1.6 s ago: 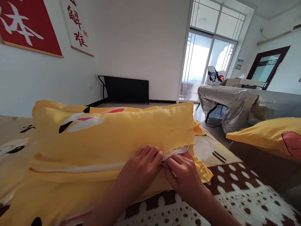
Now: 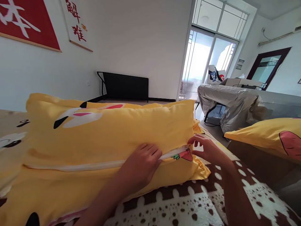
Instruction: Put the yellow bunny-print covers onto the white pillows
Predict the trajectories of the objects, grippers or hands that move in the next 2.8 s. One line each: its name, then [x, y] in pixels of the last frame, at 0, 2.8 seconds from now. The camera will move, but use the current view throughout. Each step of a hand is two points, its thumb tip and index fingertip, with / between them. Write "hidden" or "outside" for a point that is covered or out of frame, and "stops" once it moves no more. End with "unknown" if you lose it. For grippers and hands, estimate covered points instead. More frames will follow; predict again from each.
pillow in yellow bunny-print cover: [111, 154] [142, 175]
left hand: [157, 160]/[154, 167] [40, 133]/[51, 131]
right hand: [192, 151]/[189, 146] [191, 130]/[191, 130]

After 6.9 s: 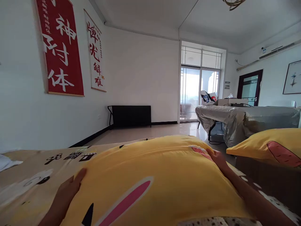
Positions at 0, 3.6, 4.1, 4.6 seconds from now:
pillow in yellow bunny-print cover: [153, 181] [163, 182] stops
left hand: [93, 173]/[93, 183] [156, 166]/[157, 158] unknown
right hand: [206, 152]/[207, 157] [168, 165]/[166, 155] [192, 162]/[190, 156] [204, 157]/[202, 154]

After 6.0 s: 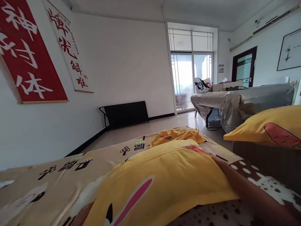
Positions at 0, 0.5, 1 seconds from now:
pillow in yellow bunny-print cover: [160, 182] [177, 188] [172, 189]
right hand: [210, 156]/[208, 159] [220, 161]/[223, 164] [169, 166]/[169, 170]

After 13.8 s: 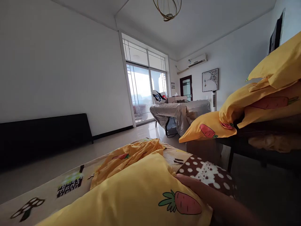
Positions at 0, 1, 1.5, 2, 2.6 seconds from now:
pillow in yellow bunny-print cover: hidden [226, 84] [212, 97] [195, 115] [195, 115]

